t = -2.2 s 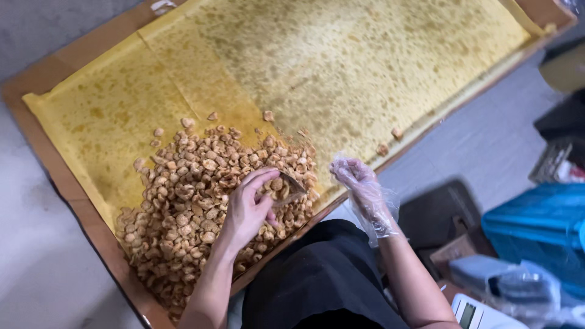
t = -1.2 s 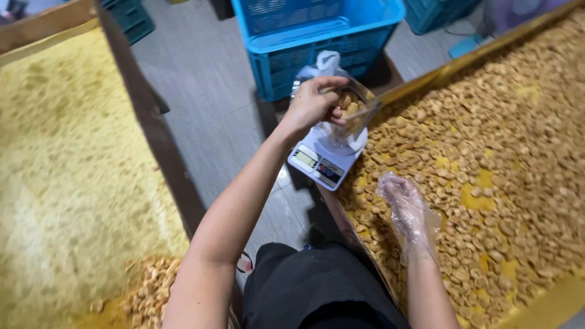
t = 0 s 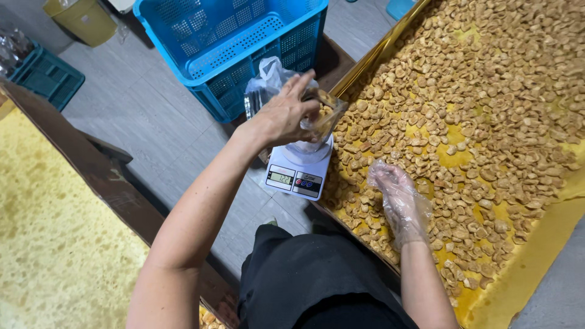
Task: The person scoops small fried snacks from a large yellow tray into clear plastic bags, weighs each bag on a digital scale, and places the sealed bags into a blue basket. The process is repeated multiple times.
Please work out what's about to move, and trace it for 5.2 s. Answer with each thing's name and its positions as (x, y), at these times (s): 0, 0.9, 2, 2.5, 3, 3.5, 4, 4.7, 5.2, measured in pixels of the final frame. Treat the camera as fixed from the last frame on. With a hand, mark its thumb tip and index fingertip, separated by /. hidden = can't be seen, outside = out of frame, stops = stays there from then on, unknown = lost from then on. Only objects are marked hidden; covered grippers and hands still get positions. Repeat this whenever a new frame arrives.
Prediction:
clear plastic snack bag: (318, 121) (291, 141) (184, 201) (224, 173) (191, 165) (229, 212) (253, 230) stops
left hand: (314, 137)/(311, 115) (272, 122)/(278, 111) (158, 195)/(157, 194) (181, 234)/(176, 238) (193, 178)/(175, 154) (235, 178)/(234, 169) (265, 184)/(265, 177) (266, 183)/(256, 182) (257, 166)/(257, 146)
right hand: (376, 171)/(374, 166) (325, 154)/(314, 148) (236, 188)/(226, 191) (258, 175)/(250, 173) (252, 173)/(241, 171) (272, 165)/(255, 155) (270, 178)/(256, 159) (276, 170)/(274, 162) (288, 154)/(282, 149)

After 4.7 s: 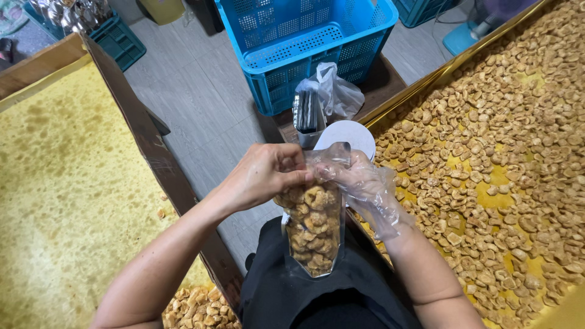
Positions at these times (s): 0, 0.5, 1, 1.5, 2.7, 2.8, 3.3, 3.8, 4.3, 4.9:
clear plastic snack bag: (314, 212) (310, 211) (322, 218) (324, 214) (292, 73) (301, 74) (285, 56) (285, 56) (285, 56) hidden
clear plastic snack bag: hidden hidden hidden hidden hidden hidden hidden hidden (267, 133) (150, 249)
left hand: (310, 176)/(297, 175) (303, 159)/(305, 141) (326, 167)/(322, 156) (282, 175)/(273, 166) (308, 84)/(314, 74) (314, 98)/(323, 85) (301, 68)/(298, 92) (290, 150)/(289, 151) (257, 142)/(261, 145) (203, 246)/(197, 247)
right hand: (320, 166)/(317, 160) (333, 155)/(326, 149) (343, 166)/(338, 155) (344, 168)/(339, 164) (346, 147)/(346, 150) (344, 147)/(344, 149) (335, 134)/(338, 137) (317, 137)/(314, 136) (303, 138)/(298, 136) (203, 234)/(202, 242)

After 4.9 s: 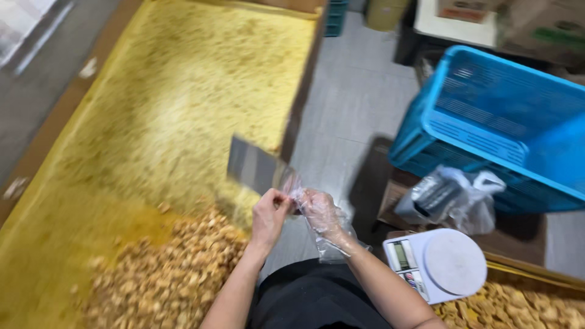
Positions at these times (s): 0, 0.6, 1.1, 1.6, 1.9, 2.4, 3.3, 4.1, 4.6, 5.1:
clear plastic snack bag: (261, 169) (197, 270) (136, 313) (179, 314) (190, 299) (184, 288) outside outside outside outside
handful of fried snacks: hidden hidden hidden hidden hidden hidden hidden hidden (92, 327) outside
left hand: (289, 200)/(284, 196) (233, 271)/(229, 251) (190, 321)/(140, 323) outside (168, 317)/(171, 314) (148, 328)/(158, 323) outside outside outside (129, 327)/outside
right hand: (297, 192)/(290, 196) (229, 252)/(231, 254) (185, 315)/(180, 313) (195, 294)/(198, 295) (200, 293)/(203, 296) (206, 258)/(203, 256) (64, 304)/(53, 290) outside outside outside

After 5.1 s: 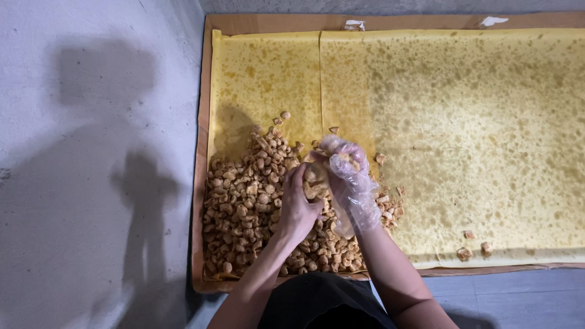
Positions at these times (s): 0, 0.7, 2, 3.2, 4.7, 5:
clear plastic snack bag: (315, 181) (281, 187) (315, 183) (251, 196) (313, 178) (301, 181)
left hand: (321, 198)/(306, 165) (279, 206)/(277, 172) (310, 202)/(303, 166) (237, 210)/(238, 187) (314, 196)/(302, 161) (309, 186)/(311, 166)
right hand: (334, 162)/(337, 148) (366, 111)/(364, 113) (339, 152)/(328, 139) (281, 119)/(293, 108) (334, 155)/(328, 143) (323, 190)/(309, 151)

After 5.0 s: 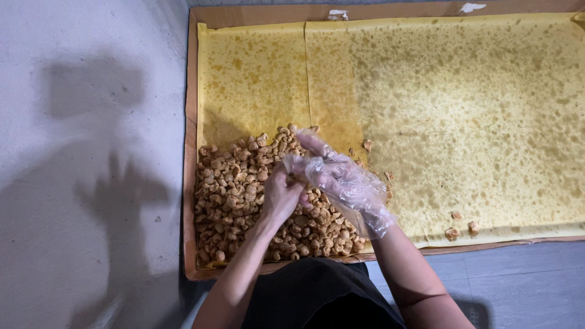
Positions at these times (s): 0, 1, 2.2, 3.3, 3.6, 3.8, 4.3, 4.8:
clear plastic snack bag: (297, 175) (271, 183) (301, 184) (309, 180) (367, 195) (433, 233) outside outside
left hand: (305, 180)/(306, 160) (260, 199)/(264, 168) (299, 189)/(298, 163) (299, 186)/(309, 159) (350, 194)/(370, 175) (417, 228)/(441, 222) outside outside
right hand: (321, 179)/(305, 144) (291, 207)/(297, 183) (317, 176)/(308, 163) (395, 203)/(396, 201) (434, 262)/(439, 259) (476, 327)/(485, 325) outside outside

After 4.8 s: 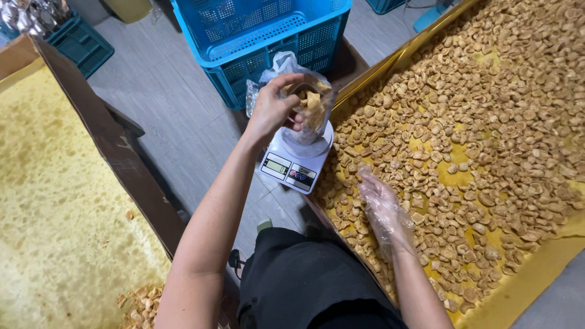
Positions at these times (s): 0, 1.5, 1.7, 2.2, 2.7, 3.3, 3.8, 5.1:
clear plastic snack bag: (309, 110) (330, 127) (351, 118) (360, 141) (306, 144) (270, 159) (273, 171) (266, 156)
left hand: (297, 102)/(300, 79) (324, 118)/(323, 114) (340, 91)/(335, 90) (361, 105)/(358, 94) (238, 141)/(232, 129) (140, 264)/(131, 252) (243, 162)/(239, 152) (244, 148)/(238, 142)
right hand: (358, 187)/(360, 174) (345, 179)/(344, 168) (368, 167)/(353, 154) (372, 179)/(356, 159) (328, 175)/(315, 157) (307, 167)/(294, 164) (306, 175)/(294, 170) (302, 171)/(292, 168)

